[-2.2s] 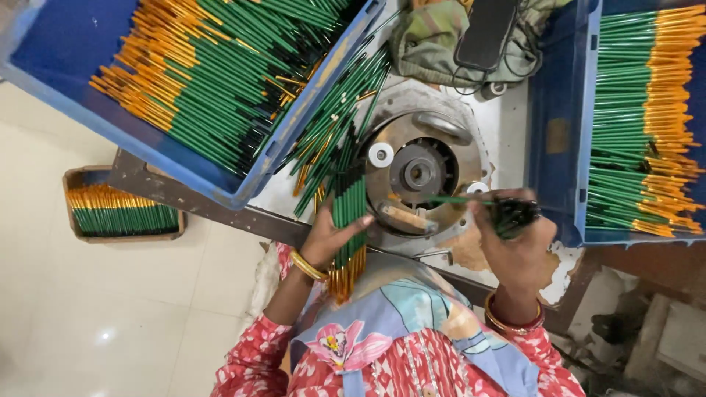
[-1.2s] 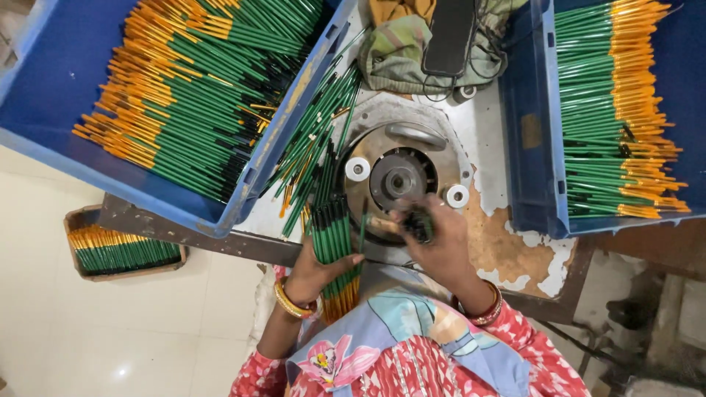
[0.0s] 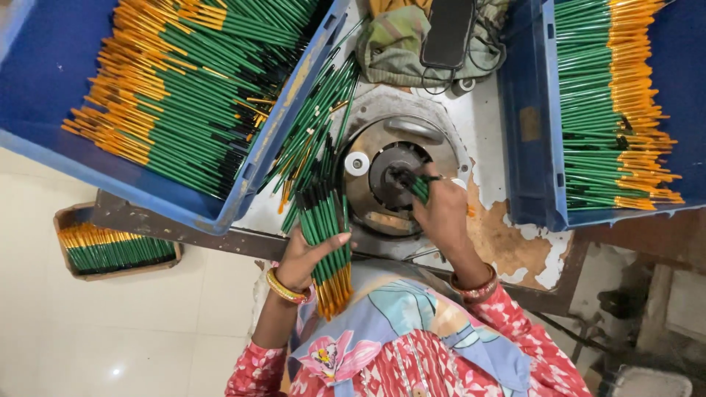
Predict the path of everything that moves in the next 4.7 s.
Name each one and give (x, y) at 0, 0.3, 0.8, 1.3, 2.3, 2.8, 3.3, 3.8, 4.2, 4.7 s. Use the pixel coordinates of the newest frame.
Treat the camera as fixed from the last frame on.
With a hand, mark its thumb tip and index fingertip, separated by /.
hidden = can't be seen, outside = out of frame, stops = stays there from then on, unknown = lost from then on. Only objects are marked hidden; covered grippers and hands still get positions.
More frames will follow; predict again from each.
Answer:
bunch of green paintbrushes: (325, 243) (341, 242) (321, 239) (327, 247) (320, 246) (307, 248) (308, 249) (296, 231) (132, 113) hidden
bunch of green paintbrushes: (428, 191) (405, 234) (423, 197) (426, 195) (425, 204) (420, 194) (640, 98) hidden hidden hidden
left hand: (341, 241)/(338, 228) (361, 251)/(356, 230) (337, 236)/(335, 228) (343, 244)/(340, 228) (336, 233)/(329, 215) (324, 229)/(320, 218) (319, 234)/(312, 219) (316, 220)/(308, 191) (160, 108)/(182, 78) (191, 90)/(201, 71)
right hand: (411, 197)/(420, 173) (387, 245)/(394, 224) (411, 206)/(415, 174) (414, 203)/(419, 173) (417, 211)/(421, 175) (407, 196)/(415, 169) (607, 91)/(619, 77) (568, 102)/(571, 91) (590, 181)/(590, 177) (587, 197)/(593, 192)

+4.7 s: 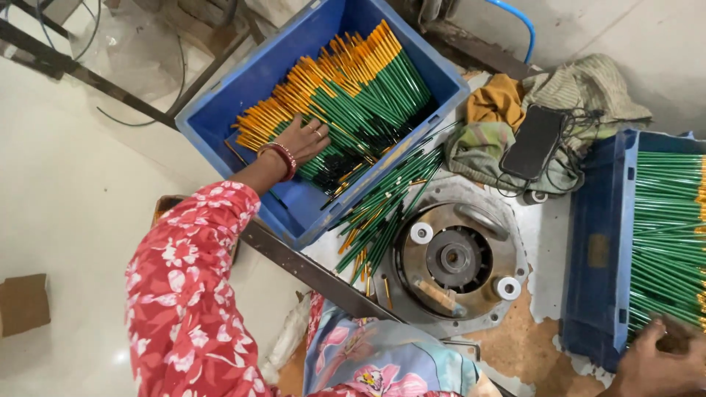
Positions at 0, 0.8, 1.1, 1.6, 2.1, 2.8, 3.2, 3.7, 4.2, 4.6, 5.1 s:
thick bunch of green paintbrushes: hidden hidden (280, 146) (273, 148) (320, 131) (296, 148) (284, 160) (386, 295) (384, 298) (378, 319) (380, 320)
small bunch of green paintbrushes: hidden hidden hidden hidden hidden hidden hidden hidden (507, 277) (481, 271) (481, 270)
left hand: (312, 147)/(324, 136) (317, 163)/(334, 151) (320, 164)/(324, 156) (315, 170)/(324, 160) (342, 121)/(327, 94) (306, 122)/(288, 110) (239, 114)/(255, 114) (395, 267)/(399, 242) (396, 282)/(388, 250) (396, 295)/(396, 270) (401, 297)/(397, 266)
right hand: (661, 334)/(668, 331) (654, 330)/(659, 328) (644, 330)/(650, 330) (645, 338)/(650, 339) (639, 327)/(644, 325) (633, 315)/(636, 317) (648, 318)/(653, 316) (435, 278)/(435, 261) (535, 266)/(531, 266) (484, 279)/(489, 274) (477, 270)/(485, 270)

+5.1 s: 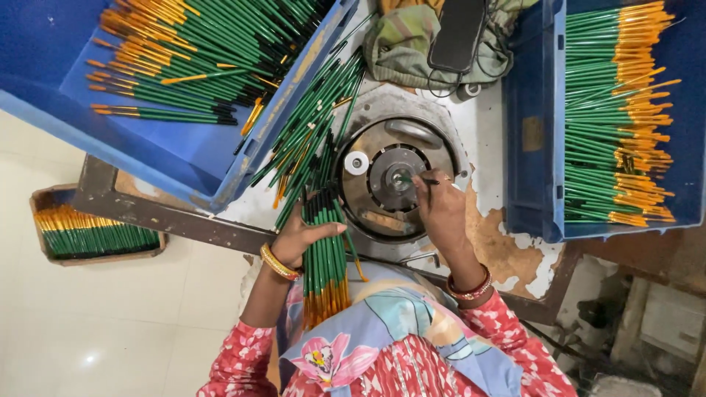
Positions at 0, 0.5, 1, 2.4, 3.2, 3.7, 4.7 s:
thick bunch of green paintbrushes: (324, 256) (341, 263) (308, 264) (329, 256) (318, 256) stops
small bunch of green paintbrushes: (419, 180) (379, 235) (430, 186) (405, 233) (431, 183) (424, 182) (424, 184)
left hand: (341, 228)/(332, 195) (370, 259)/(363, 220) (320, 234)/(321, 211) (347, 240)/(343, 202) (328, 232)/(319, 202) (330, 231)/(322, 195) (325, 226)/(320, 209)
right hand: (415, 181)/(423, 178) (369, 248)/(381, 226) (434, 194)/(433, 186) (397, 236)/(402, 225) (432, 193)/(435, 178) (419, 182)/(424, 171) (423, 193)/(428, 173)

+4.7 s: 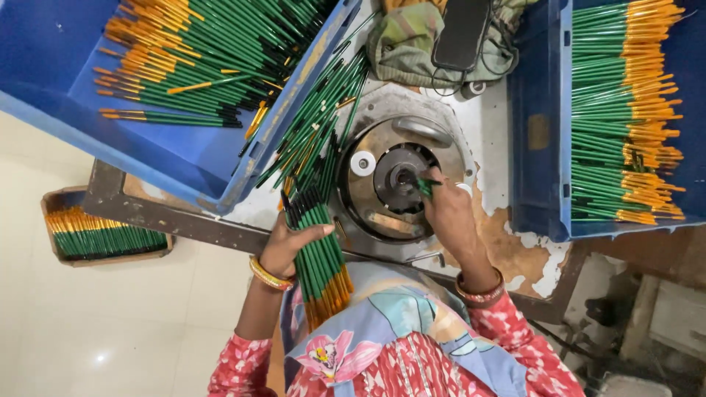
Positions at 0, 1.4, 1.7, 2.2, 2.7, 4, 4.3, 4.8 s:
thick bunch of green paintbrushes: (318, 258) (320, 259) (323, 259) (336, 265) (334, 267) (306, 273) (315, 264) (319, 239)
small bunch of green paintbrushes: (426, 187) (423, 185) (415, 186) (384, 233) (405, 239) (431, 186) (483, 195) (447, 212)
left hand: (327, 230)/(323, 212) (330, 235)/(319, 196) (342, 236)/(324, 197) (356, 254)/(342, 207) (359, 260)/(345, 213) (327, 251)/(326, 221) (335, 235)/(325, 200) (338, 210)/(322, 183)
right hand: (425, 197)/(430, 176) (422, 190)/(425, 167) (411, 192)/(422, 174) (380, 228)/(392, 206) (393, 247)/(395, 229) (430, 191)/(431, 174) (454, 183)/(454, 184) (421, 209)/(416, 206)

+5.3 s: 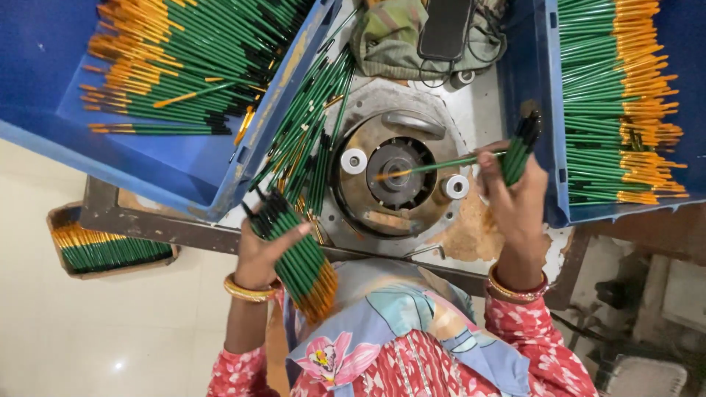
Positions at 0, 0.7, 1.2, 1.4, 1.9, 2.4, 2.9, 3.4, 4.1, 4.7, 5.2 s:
thick bunch of green paintbrushes: (293, 254) (318, 267) (338, 255) (322, 258) (315, 262) (325, 264) (306, 250) (320, 260) (334, 256) (324, 266) (331, 264)
small bunch of green paintbrushes: (515, 160) (418, 183) (388, 233) (471, 196) (419, 185) (418, 185) (495, 186) (422, 187) (400, 235) (418, 190) (431, 212)
left hand: (309, 237)/(300, 218) (330, 250)/(328, 218) (361, 257)/(349, 214) (341, 240)/(327, 212) (324, 239)/(316, 214) (336, 241)/(312, 198) (314, 229)/(309, 210) (329, 234)/(319, 205) (358, 261)/(354, 221) (333, 240)/(324, 207) (350, 256)/(331, 211)
right hand: (476, 162)/(475, 165) (416, 190)/(418, 171) (403, 229)/(398, 201) (439, 198)/(443, 192) (417, 193)/(419, 171) (415, 190)/(417, 171) (460, 186)/(471, 183) (422, 196)/(422, 173) (386, 244)/(392, 223) (417, 202)/(420, 177) (408, 205)/(421, 196)

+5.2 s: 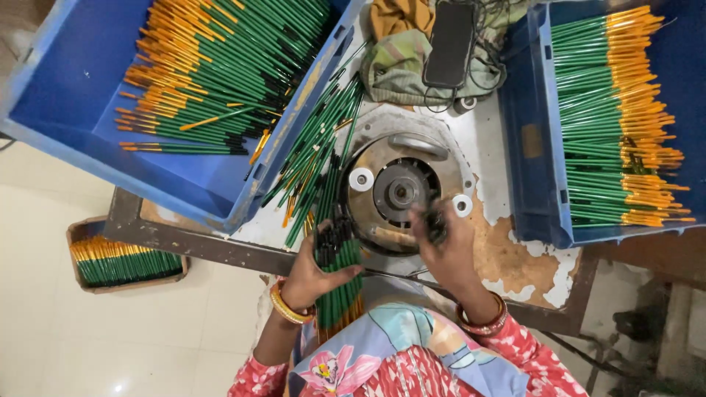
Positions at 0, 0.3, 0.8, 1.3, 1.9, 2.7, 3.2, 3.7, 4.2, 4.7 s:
thick bunch of green paintbrushes: (338, 276) (332, 271) (331, 274) (340, 272) (336, 269) (324, 272) (351, 259) (324, 274) (327, 275) (311, 255)
small bunch of green paintbrushes: (435, 225) (464, 236) (421, 205) (423, 209) (469, 228) (421, 203) (393, 256) (424, 206) (419, 202) (493, 218)
left hand: (357, 268)/(339, 224) (355, 263)/(342, 230) (338, 250)/(334, 225) (357, 260)/(337, 217) (359, 255)/(347, 225) (334, 247)/(324, 223) (365, 275)/(356, 232) (328, 246)/(325, 229) (342, 253)/(331, 230) (328, 241)/(316, 223)
right hand: (413, 218)/(425, 209) (428, 237)/(431, 220) (417, 215)/(422, 190) (419, 215)/(415, 194) (437, 229)/(442, 220) (418, 206)/(428, 180) (386, 266)/(396, 246) (420, 219)/(421, 189) (414, 209)/(417, 192) (442, 218)/(459, 206)

